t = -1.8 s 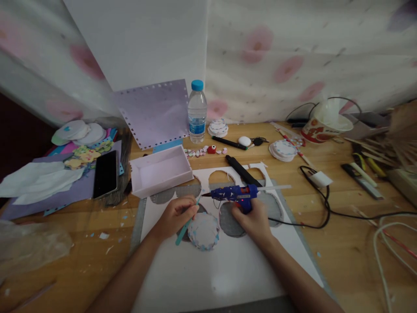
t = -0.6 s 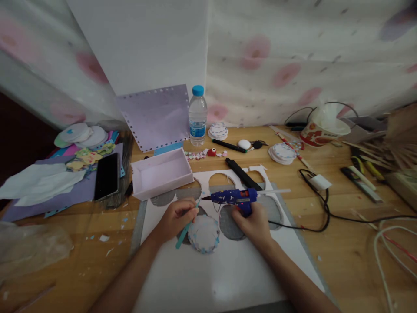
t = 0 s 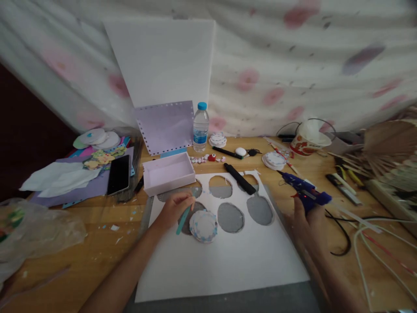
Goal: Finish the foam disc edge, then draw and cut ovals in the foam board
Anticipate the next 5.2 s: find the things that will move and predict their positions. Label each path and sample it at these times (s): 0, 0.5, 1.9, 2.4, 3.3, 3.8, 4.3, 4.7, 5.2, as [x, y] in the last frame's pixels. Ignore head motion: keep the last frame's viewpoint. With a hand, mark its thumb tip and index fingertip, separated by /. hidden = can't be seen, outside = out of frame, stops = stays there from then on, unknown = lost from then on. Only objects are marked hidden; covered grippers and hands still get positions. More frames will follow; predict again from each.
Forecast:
blue hot glue gun: [306, 190] [298, 193] stops
teal tweezers: [184, 217] [190, 223] [249, 217] [234, 221] stops
left hand: [194, 198]/[190, 211] [195, 198]/[193, 214] [212, 228]/[213, 211] [213, 231]/[212, 212] [213, 231]/[213, 213] [213, 231]/[213, 213] [213, 231]/[213, 213] [211, 229]/[212, 212] [209, 228]/[212, 213]
right hand: [295, 199]/[297, 196] [296, 221]/[308, 224] [243, 209]/[250, 215] [229, 214]/[236, 219] [228, 219]/[236, 224] [228, 218]/[236, 223] stops

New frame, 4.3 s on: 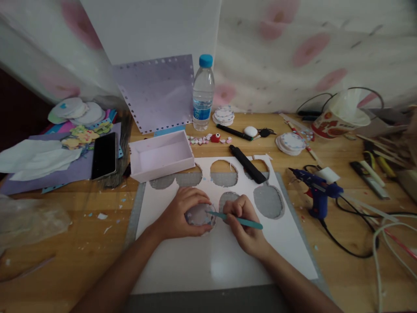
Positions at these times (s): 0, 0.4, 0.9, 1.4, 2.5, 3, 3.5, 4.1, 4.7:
teal tweezers: [237, 220] [237, 221] [237, 221] [246, 209] [241, 177] [233, 173] [243, 179] [227, 194] [228, 194]
foam disc with blue and pink trim: [200, 216] [200, 214] [199, 214] [200, 214] [208, 222] stops
left hand: [212, 227]/[213, 206] [209, 224]/[212, 205] [207, 223]/[212, 206] [208, 226]/[211, 205] [164, 180]/[184, 182] [171, 180]/[183, 184] [177, 183]/[185, 186] [200, 199]/[202, 200] [199, 199]/[202, 202]
right hand: [231, 212]/[239, 218] [231, 215]/[240, 220] [231, 213]/[241, 220] [242, 202]/[250, 206] [233, 178]/[235, 178] [225, 173]/[228, 173] [235, 176]/[237, 177] [221, 191]/[225, 192] [222, 192]/[226, 192]

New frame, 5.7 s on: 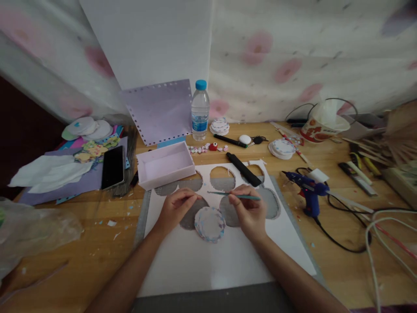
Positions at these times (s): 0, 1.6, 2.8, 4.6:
blue hot glue gun: [308, 185] hidden [236, 195] hidden
teal tweezers: [236, 196] [188, 220] [191, 222] [182, 225]
left hand: [198, 197]/[201, 201] [195, 200]/[191, 215] [200, 206]/[192, 222] [191, 203]/[188, 220]

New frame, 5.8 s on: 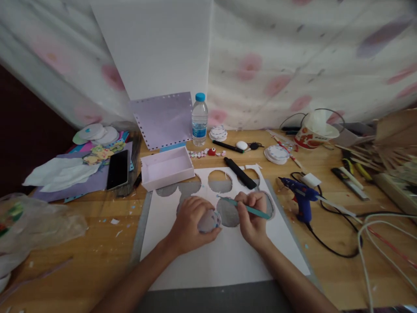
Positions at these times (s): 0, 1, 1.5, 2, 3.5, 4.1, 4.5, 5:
teal tweezers: [246, 208] [240, 210] [236, 214] [235, 215] [234, 217] [234, 219] [233, 217] [233, 212]
left hand: [217, 228]/[216, 212] [211, 235]/[212, 204] [213, 232]/[215, 206] stops
right hand: [241, 201]/[250, 207] [237, 204]/[246, 210] [232, 209]/[240, 214] [231, 211]/[239, 216] [230, 212]/[238, 217] [229, 216]/[236, 220] [230, 213]/[237, 218] [230, 208]/[238, 213]

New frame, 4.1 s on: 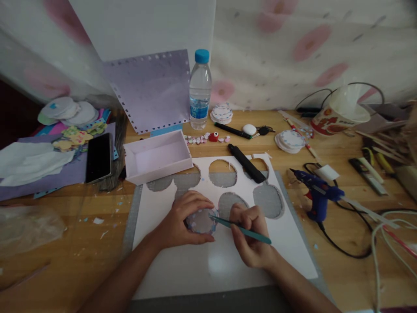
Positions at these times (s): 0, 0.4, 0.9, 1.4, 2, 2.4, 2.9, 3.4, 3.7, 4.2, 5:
teal tweezers: [242, 230] [241, 226] [241, 220] [242, 222] [239, 214] [239, 214] [239, 234] [240, 231] [241, 228] [240, 232] [237, 232]
left hand: [217, 243]/[218, 209] [216, 243]/[218, 210] [216, 244]/[218, 210] [216, 243]/[217, 209] [216, 243]/[216, 209] [216, 243]/[216, 210] [214, 241]/[214, 203] [213, 241]/[210, 214] [214, 241]/[211, 211] [202, 216]/[207, 213] [207, 215]/[207, 216]
right hand: [235, 224]/[245, 231] [237, 221]/[247, 228] [238, 215]/[248, 221] [239, 217]/[247, 223] [236, 209]/[246, 214] [235, 207]/[244, 212] [234, 233]/[245, 236] [237, 229]/[247, 233] [239, 226]/[248, 229] [236, 232]/[245, 234] [234, 231]/[242, 233]

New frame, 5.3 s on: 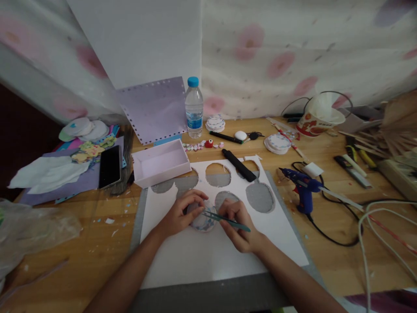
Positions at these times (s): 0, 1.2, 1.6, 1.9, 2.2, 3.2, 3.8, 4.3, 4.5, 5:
teal tweezers: [227, 221] [238, 221] [253, 202] [233, 219] [230, 219] [228, 219] [227, 222] [227, 220] [226, 221] [228, 218]
left hand: [204, 208]/[204, 210] [202, 205]/[202, 209] [199, 205]/[204, 210] [203, 222]/[206, 202] [213, 243]/[214, 205] [214, 230]/[210, 211] stops
right hand: [225, 221]/[231, 222] [236, 218]/[243, 221] [242, 201]/[241, 204] [212, 212]/[210, 219] [207, 220]/[207, 225] [205, 214]/[211, 223] [204, 210]/[208, 221] [204, 210]/[207, 217] [204, 211]/[208, 220] [205, 214]/[208, 222]

